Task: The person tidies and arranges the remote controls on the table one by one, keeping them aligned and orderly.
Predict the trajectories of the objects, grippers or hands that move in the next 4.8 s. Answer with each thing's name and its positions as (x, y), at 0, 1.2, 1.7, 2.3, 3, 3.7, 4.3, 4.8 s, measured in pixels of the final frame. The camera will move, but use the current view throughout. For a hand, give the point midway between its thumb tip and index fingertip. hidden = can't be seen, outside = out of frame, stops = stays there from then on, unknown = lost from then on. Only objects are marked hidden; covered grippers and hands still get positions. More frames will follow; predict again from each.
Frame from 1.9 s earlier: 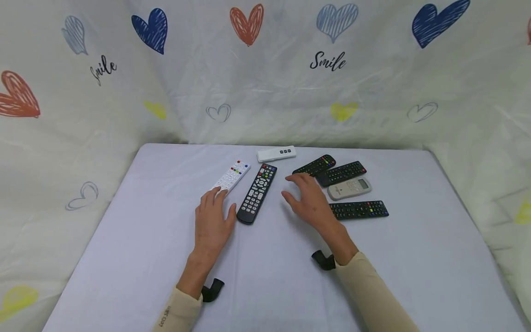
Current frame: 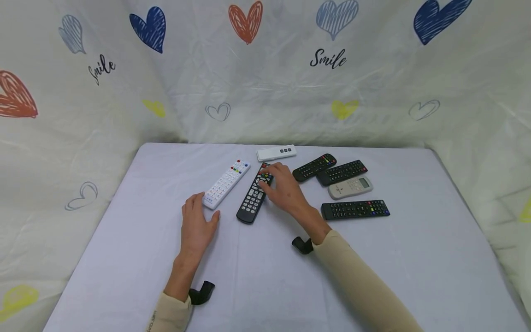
long white remote with colored buttons: (227, 184) (227, 184) (227, 184) (226, 183) (225, 183) (219, 187) (212, 193) (206, 197)
left hand: (217, 204) (215, 204) (215, 204) (215, 203) (216, 203) (213, 208) (210, 216) (204, 221)
right hand: (266, 178) (259, 173) (253, 171) (250, 171) (249, 172) (240, 174) (232, 178) (224, 183)

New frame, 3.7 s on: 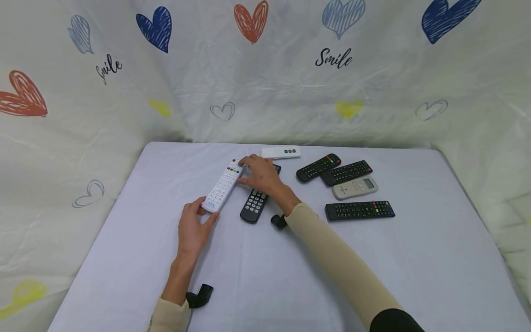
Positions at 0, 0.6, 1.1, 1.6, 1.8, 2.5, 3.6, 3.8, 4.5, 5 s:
long white remote with colored buttons: (223, 186) (216, 192) (210, 196) (206, 199) (205, 200) (201, 202) stops
left hand: (217, 207) (214, 215) (209, 219) (207, 222) (207, 223) (203, 223) (200, 222) (201, 218) (227, 212) (238, 213)
right hand: (244, 173) (236, 177) (228, 182) (223, 185) (221, 186) (216, 187) (217, 183) (222, 179) (246, 168) (264, 165)

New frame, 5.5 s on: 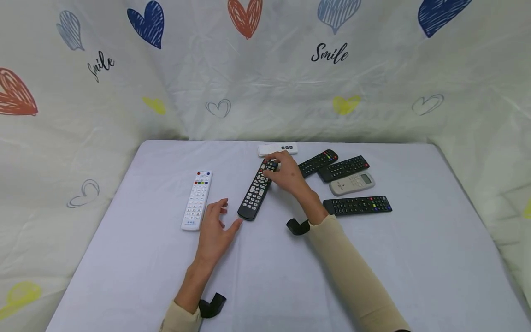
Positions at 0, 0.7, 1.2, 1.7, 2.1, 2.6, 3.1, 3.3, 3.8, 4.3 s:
black remote with white buttons: (258, 190) (258, 190) (258, 189) (257, 191) (255, 191) (251, 192) (246, 192) (244, 193) (238, 193) (236, 195)
left hand: (241, 211) (246, 210) (251, 209) (252, 211) (252, 212) (249, 214) (245, 216) (243, 216) (240, 217) (237, 218)
right hand: (271, 166) (274, 170) (275, 170) (274, 170) (273, 171) (268, 171) (262, 170) (259, 170) (253, 172) (249, 174)

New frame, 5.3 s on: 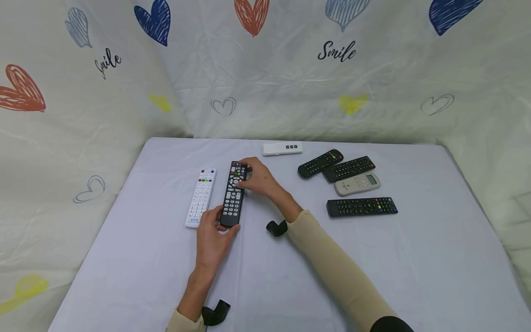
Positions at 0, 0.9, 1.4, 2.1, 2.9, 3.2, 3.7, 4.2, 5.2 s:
left hand: (237, 218) (235, 221) (234, 221) (234, 221) (247, 207) (252, 202) (260, 194) (265, 190) (277, 172)
right hand: (244, 174) (241, 177) (240, 178) (241, 178) (262, 164) (270, 160) (281, 156) (289, 156) (298, 153)

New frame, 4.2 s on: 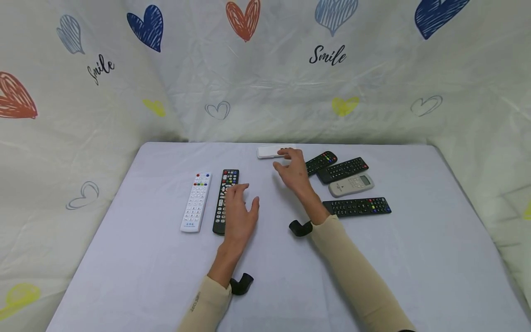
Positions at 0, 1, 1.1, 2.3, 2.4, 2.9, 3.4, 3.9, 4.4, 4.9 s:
left hand: (260, 192) (272, 174) (272, 172) (270, 163) (269, 162) (268, 159) (269, 159) (272, 165) (271, 165) (276, 171)
right hand: (283, 158) (292, 155) (292, 156) (294, 156) (293, 156) (299, 152) (300, 150) stops

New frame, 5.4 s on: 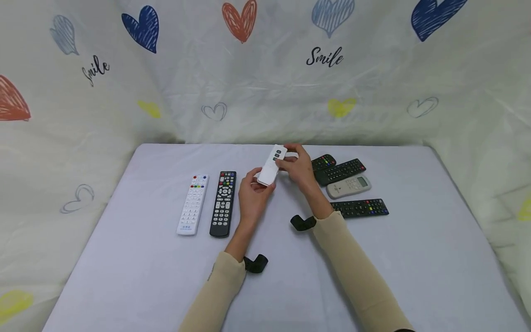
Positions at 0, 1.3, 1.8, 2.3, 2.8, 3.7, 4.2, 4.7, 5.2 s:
small white three-button remote: (272, 165) (264, 180) (263, 183) (260, 186) (258, 189) (256, 195) (253, 198) stops
left hand: (275, 176) (271, 192) (270, 195) (268, 198) (266, 202) (264, 207) (262, 210) stops
right hand: (287, 154) (277, 166) (274, 168) (271, 172) (268, 175) (264, 180) (262, 183) stops

